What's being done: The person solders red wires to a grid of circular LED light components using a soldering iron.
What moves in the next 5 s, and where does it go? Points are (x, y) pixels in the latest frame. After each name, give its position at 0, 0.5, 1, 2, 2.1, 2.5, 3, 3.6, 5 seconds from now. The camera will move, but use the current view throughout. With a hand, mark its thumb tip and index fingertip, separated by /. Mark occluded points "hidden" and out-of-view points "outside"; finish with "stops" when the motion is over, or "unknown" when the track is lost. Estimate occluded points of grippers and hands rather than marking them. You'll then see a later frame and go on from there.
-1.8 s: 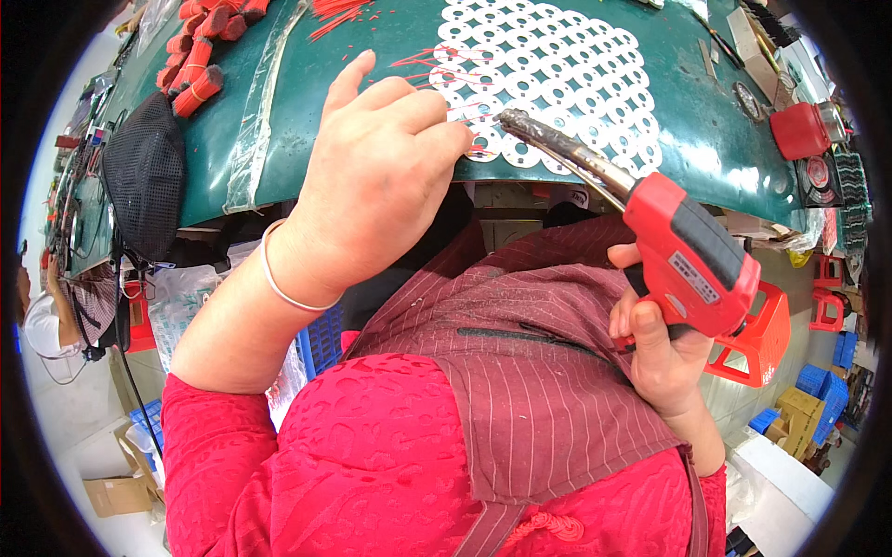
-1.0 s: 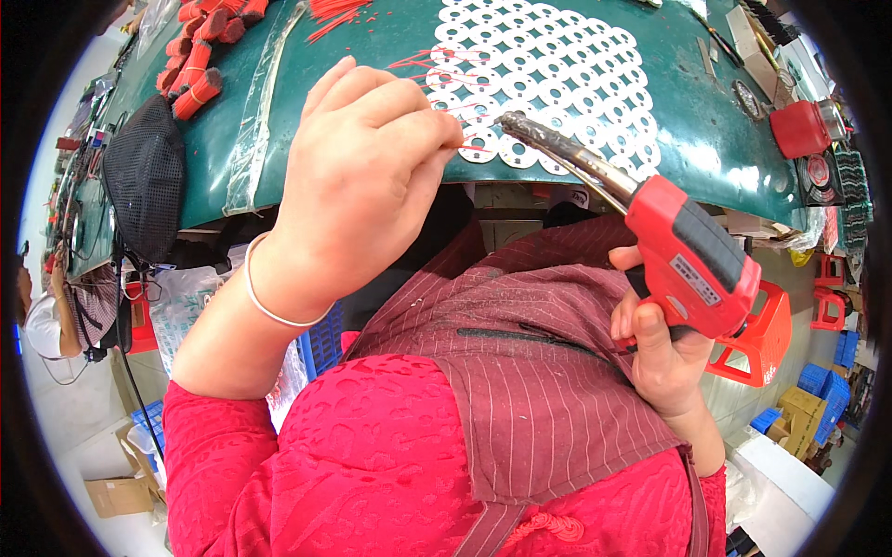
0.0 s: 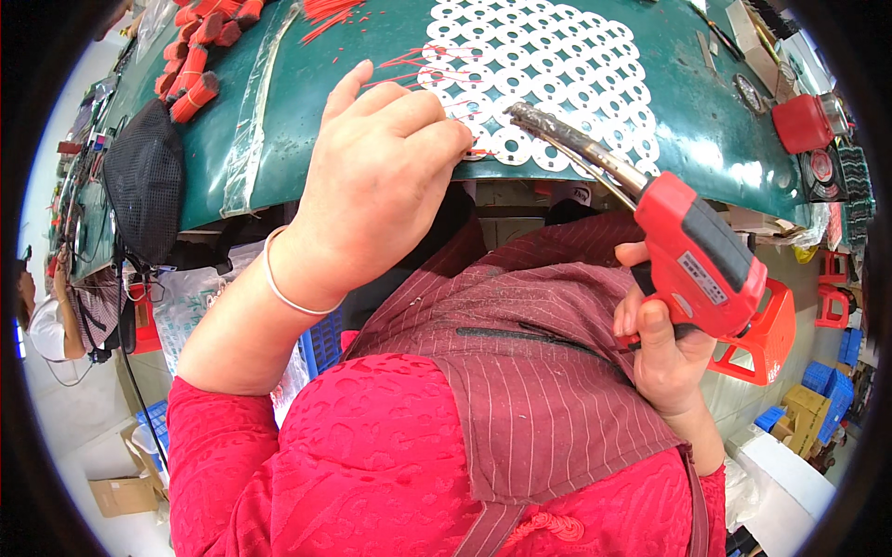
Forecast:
red soldering gun: (682, 237) (685, 237) (695, 246) (677, 253) (678, 252) (669, 239) (656, 233) stops
small bunch of red wires: (474, 152) (472, 149) (468, 154) (475, 160) (475, 162) (465, 157) (465, 155) (453, 152) (454, 149)
left hand: (454, 146)/(459, 144) (449, 147)/(458, 143) (445, 149)/(456, 146) (440, 158)/(460, 158) (439, 158)/(458, 157) (432, 157)/(454, 150) (432, 156)/(454, 146) (422, 150)/(440, 145) (417, 144)/(445, 138)
right hand: (651, 304)/(655, 238) (652, 305)/(660, 236) (662, 311)/(668, 243) (644, 326)/(648, 255) (643, 325)/(648, 255) (638, 316)/(647, 238) (626, 311)/(637, 233) (620, 310)/(632, 230) (617, 308)/(632, 250)

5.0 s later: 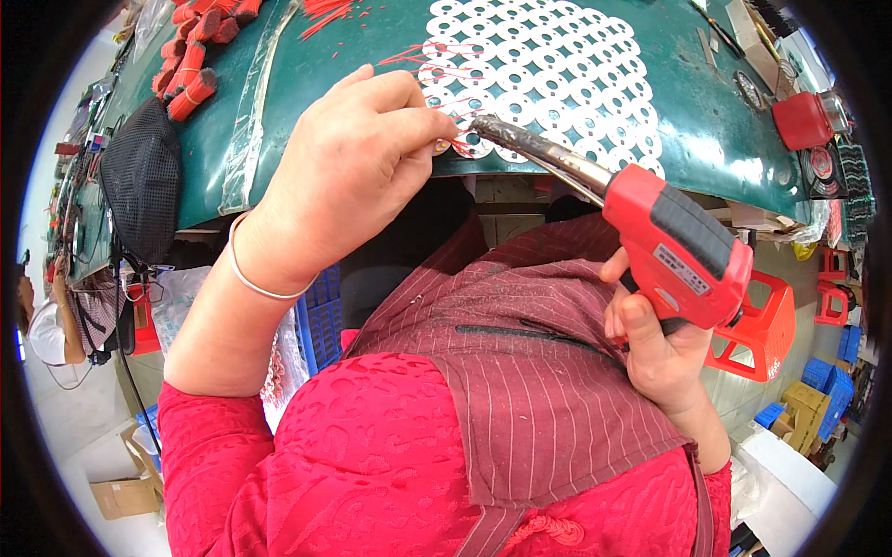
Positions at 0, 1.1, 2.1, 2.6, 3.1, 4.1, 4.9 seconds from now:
right hand: (621, 304)/(636, 246) (626, 307)/(639, 229) (624, 312)/(645, 230) (625, 310)/(646, 228) (626, 311)/(646, 232) (624, 316)/(644, 231) (623, 314)/(636, 248)

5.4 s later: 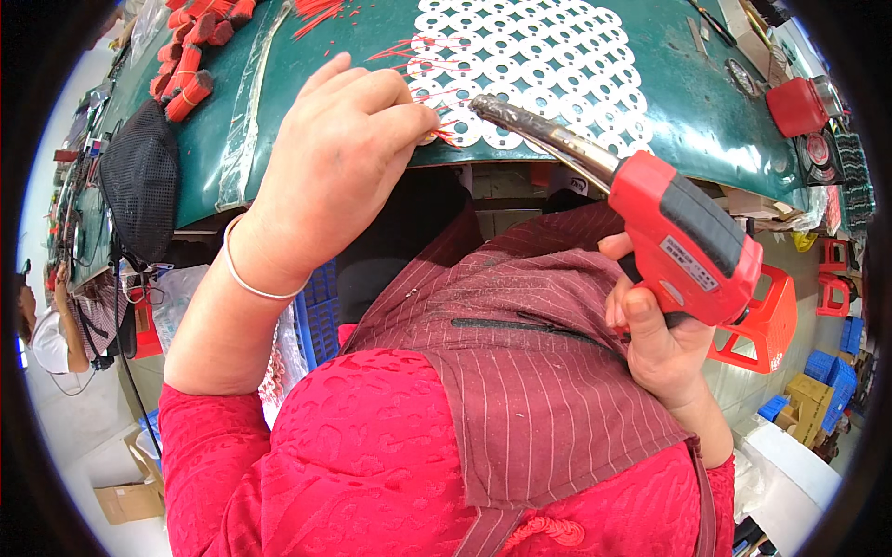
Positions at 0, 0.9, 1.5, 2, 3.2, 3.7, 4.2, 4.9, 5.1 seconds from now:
red soldering gun: (661, 217) (678, 240) (669, 241) (658, 237) (693, 231) (721, 204) (714, 180) (712, 169) (721, 140)
small bunch of red wires: (442, 135) (465, 148) (468, 150) (466, 151) (461, 146) (470, 61) (450, 60) (458, 29) (494, 30)
left hand: (410, 130)/(429, 123) (419, 147)/(450, 144) (431, 145)/(452, 141) (435, 144)/(448, 142) (435, 138)/(446, 132) (443, 52)/(457, 43) (423, 56)/(431, 50) (428, 24)/(438, 15) (480, 17)/(480, 19)
right hand: (626, 296)/(639, 229) (640, 313)/(652, 250) (631, 317)/(643, 261) (625, 316)/(637, 238) (656, 299)/(656, 235) (695, 261)/(689, 206) (684, 236)/(680, 182) (670, 222)/(683, 169) (678, 197)/(700, 145)

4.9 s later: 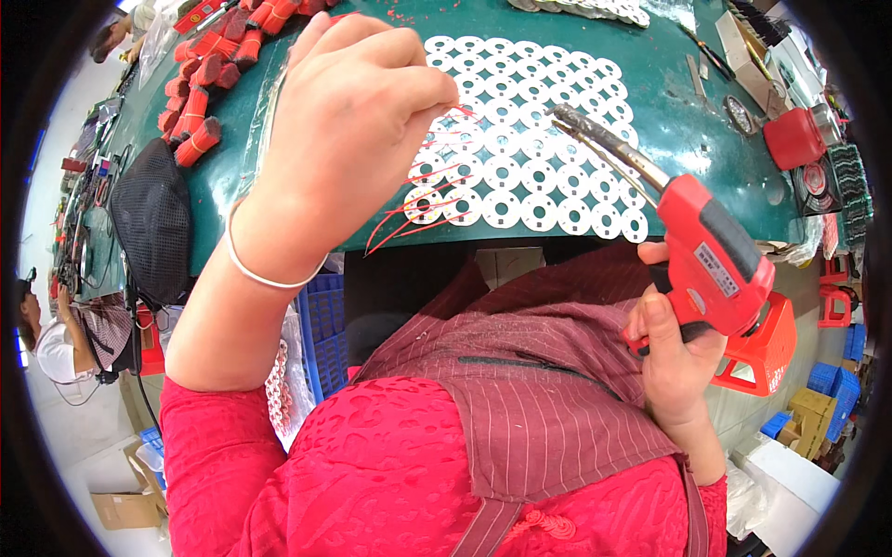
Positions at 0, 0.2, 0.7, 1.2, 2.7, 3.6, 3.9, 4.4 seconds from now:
red soldering gun: (700, 240) (712, 211) (680, 198) (658, 200) (677, 211) (658, 215) (654, 213) (674, 220)
small bunch of red wires: (461, 109) (496, 104) (499, 110) (498, 118) (505, 111) (508, 123) stops
left hand: (432, 101)/(442, 95) (483, 90)/(483, 94) (466, 106)/(479, 106) (472, 112)/(482, 111) (477, 104)/(489, 102) (486, 120)/(495, 119) stops
right hand: (655, 294)/(672, 238) (664, 270)/(691, 215) (644, 263)/(656, 215) (624, 266)/(643, 208) (640, 272)/(648, 227) (622, 279)/(642, 226) (620, 279)/(639, 227) (637, 278)/(641, 253)

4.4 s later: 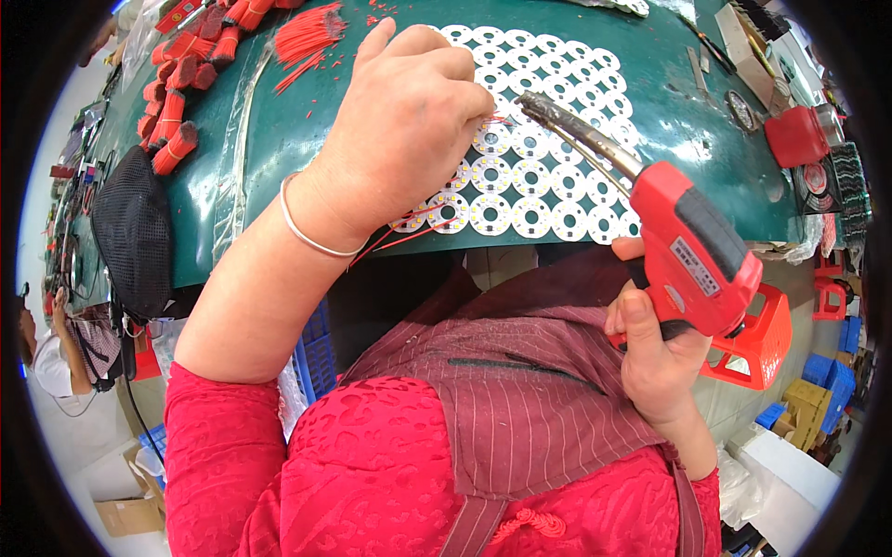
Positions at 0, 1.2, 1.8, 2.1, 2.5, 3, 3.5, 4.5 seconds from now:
red soldering gun: (676, 227) (663, 243) (650, 242) (647, 241) (665, 248) (676, 263) (656, 262) (675, 263)
small bunch of red wires: (496, 118) (485, 135) (484, 136) (484, 136) (487, 137) (490, 140) (488, 149) hidden
left hand: (470, 115)/(481, 110) (454, 136)/(463, 134) (470, 138)/(477, 138) (473, 138)/(479, 138) (469, 137)/(484, 137) (468, 145)/(495, 146) (467, 151)/(494, 150) (458, 150)/(475, 149)
right hand: (635, 289)/(640, 262) (622, 310)/(645, 249) (611, 310)/(638, 245) (603, 315)/(624, 264) (623, 313)/(648, 251) (630, 327)/(657, 264) (615, 328)/(643, 274) (627, 322)/(652, 263)

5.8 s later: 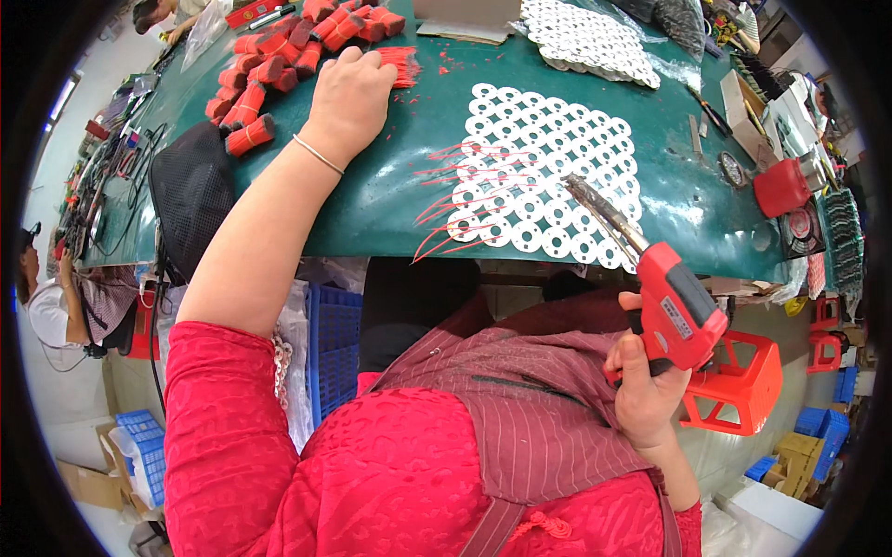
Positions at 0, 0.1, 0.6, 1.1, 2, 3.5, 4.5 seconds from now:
red soldering gun: (670, 290) (668, 289) (670, 290) (673, 291) (666, 301) (643, 297) (654, 313)
small bunch of red wires: hidden hidden (391, 80) (401, 86) (522, 207) (519, 215) (522, 233)
left hand: (380, 82)/(382, 82) (379, 81)/(382, 79) (378, 84)/(382, 80) (389, 86)/(393, 80) (494, 201)/(514, 198) (489, 209)/(514, 207) (494, 223)/(517, 223)

